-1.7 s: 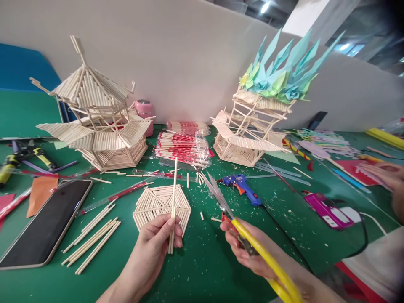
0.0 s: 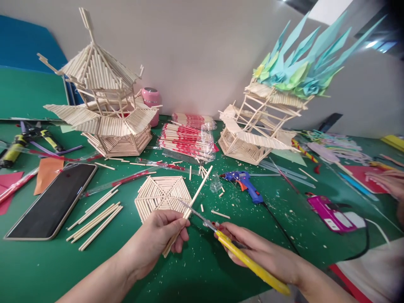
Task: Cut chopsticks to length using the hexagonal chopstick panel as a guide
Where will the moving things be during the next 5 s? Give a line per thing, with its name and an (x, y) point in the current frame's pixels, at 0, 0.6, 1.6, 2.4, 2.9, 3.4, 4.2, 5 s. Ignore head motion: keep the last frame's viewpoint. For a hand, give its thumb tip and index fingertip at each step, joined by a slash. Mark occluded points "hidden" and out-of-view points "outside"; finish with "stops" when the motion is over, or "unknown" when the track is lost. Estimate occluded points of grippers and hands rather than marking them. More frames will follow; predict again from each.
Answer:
red and yellow handled scissors: (222, 237) (227, 246) (226, 259) (220, 249) (222, 251) (219, 255) (215, 262) (212, 263)
wooden chopstick: (192, 203) (202, 203) (210, 207) (210, 200) (210, 201) (212, 202) (208, 207) (205, 206)
left hand: (194, 219)/(191, 229) (198, 222)/(191, 245) (195, 227)/(194, 249) (199, 215)/(196, 231) (198, 214)/(191, 234) (186, 223)/(192, 228) (183, 230)/(190, 223) (182, 227)/(187, 222)
right hand: (228, 252)/(214, 242) (231, 275)/(221, 255) (219, 285)/(213, 253) (220, 279)/(218, 259) (219, 278)/(210, 245) (215, 297)/(206, 261) (214, 300)/(209, 269) outside/(216, 277)

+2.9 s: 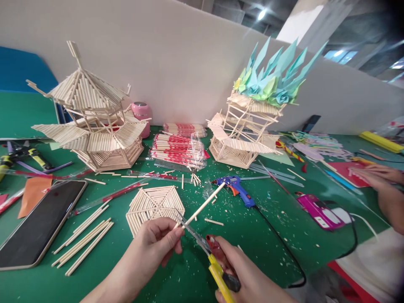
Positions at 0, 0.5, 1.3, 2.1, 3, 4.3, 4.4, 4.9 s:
red and yellow handled scissors: (213, 261) (211, 265) (206, 273) (202, 275) (201, 268) (214, 255) (220, 244) (223, 225)
wooden chopstick: (199, 210) (201, 211) (197, 217) (194, 215) (192, 212) (165, 185) (170, 187) (179, 203)
left hand: (187, 224)/(181, 246) (176, 234)/(183, 239) (173, 242)/(180, 234) (171, 240)/(177, 233) (175, 228)/(175, 247) (165, 211)/(167, 216) (163, 208)/(164, 218) (170, 221)/(173, 231)
right hand: (211, 291)/(202, 255) outside/(200, 273) outside/(201, 281) outside/(207, 290) outside/(206, 282) (209, 277)/(206, 247) (216, 261)/(213, 239) (229, 230)/(231, 213)

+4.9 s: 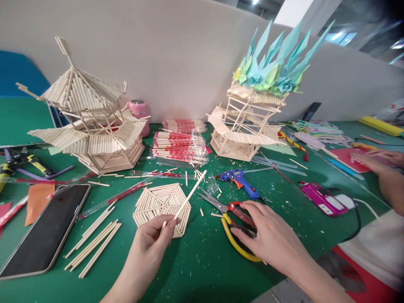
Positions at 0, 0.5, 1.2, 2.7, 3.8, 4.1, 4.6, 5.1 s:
wooden chopstick: (186, 201) (185, 226) (178, 221) (195, 225) (190, 237) (188, 246) (190, 243) (184, 246)
short wooden chopstick: hidden hidden hidden (165, 227) (179, 242) (181, 249) (153, 254) (130, 258)
left hand: (179, 219)/(181, 228) (180, 230)/(183, 243) (174, 226)/(177, 234) (178, 218)/(183, 226) (193, 220)/(198, 226) (196, 223)/(198, 232) (146, 229)/(147, 228) (165, 238)/(165, 240)
right hand: (236, 223)/(237, 207) (193, 220)/(187, 219) (186, 217)/(183, 219) (187, 207)/(182, 217) (188, 217)/(183, 217) (185, 220)/(183, 222) (187, 212)/(190, 221) (179, 217)/(184, 224)

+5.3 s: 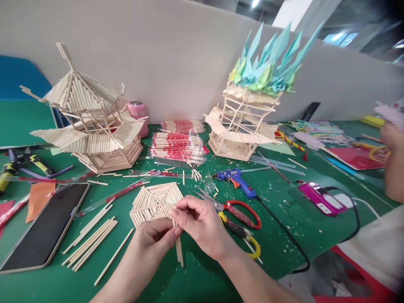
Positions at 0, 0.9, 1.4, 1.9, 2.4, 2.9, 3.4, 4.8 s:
red and yellow handled scissors: (231, 217) (231, 217) (231, 217) (231, 217) (231, 217) (231, 217) (231, 217) (225, 211)
wooden chopstick: (179, 242) (169, 223) (174, 220) (191, 240) (180, 227) (179, 233) (178, 235) (181, 237)
left hand: (184, 225)/(183, 244) (171, 212)/(172, 228) (163, 226)/(165, 232) (186, 245)/(189, 262) (188, 222)/(191, 237) (188, 222)/(192, 229) (186, 222)/(192, 230) (189, 227)/(193, 229)
right hand: (170, 212)/(172, 218) (175, 209)/(172, 218) (183, 231)/(190, 244) (193, 237)/(193, 230) (180, 208)/(183, 221) (177, 211)/(183, 224) (176, 211)/(182, 223) (220, 215)/(215, 209)

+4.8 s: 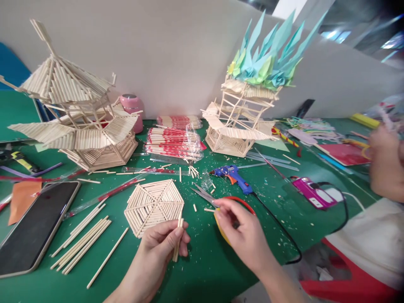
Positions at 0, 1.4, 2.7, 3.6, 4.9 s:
red and yellow handled scissors: (223, 209) (241, 216) (212, 230) (212, 229) (227, 242)
wooden chopstick: (178, 237) (172, 233) (167, 227) (171, 227) (179, 236)
left hand: (186, 226)/(190, 228) (183, 220)/(185, 222) (177, 217)/(180, 225) (182, 220)/(185, 229) (197, 221)/(195, 237)
right hand: (217, 212)/(213, 206) (252, 216)/(231, 208) (211, 248)/(209, 217) (211, 249)/(209, 216) (223, 259)/(216, 245)

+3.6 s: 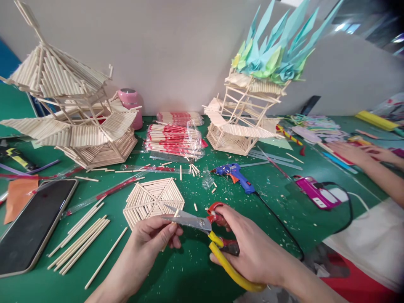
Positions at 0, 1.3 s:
red and yellow handled scissors: (213, 231) (227, 244)
wooden chopstick: (170, 229) (180, 239)
left hand: (182, 222)/(185, 231) (198, 223)/(196, 241)
right hand: (212, 251)/(210, 217) (224, 262)/(217, 247)

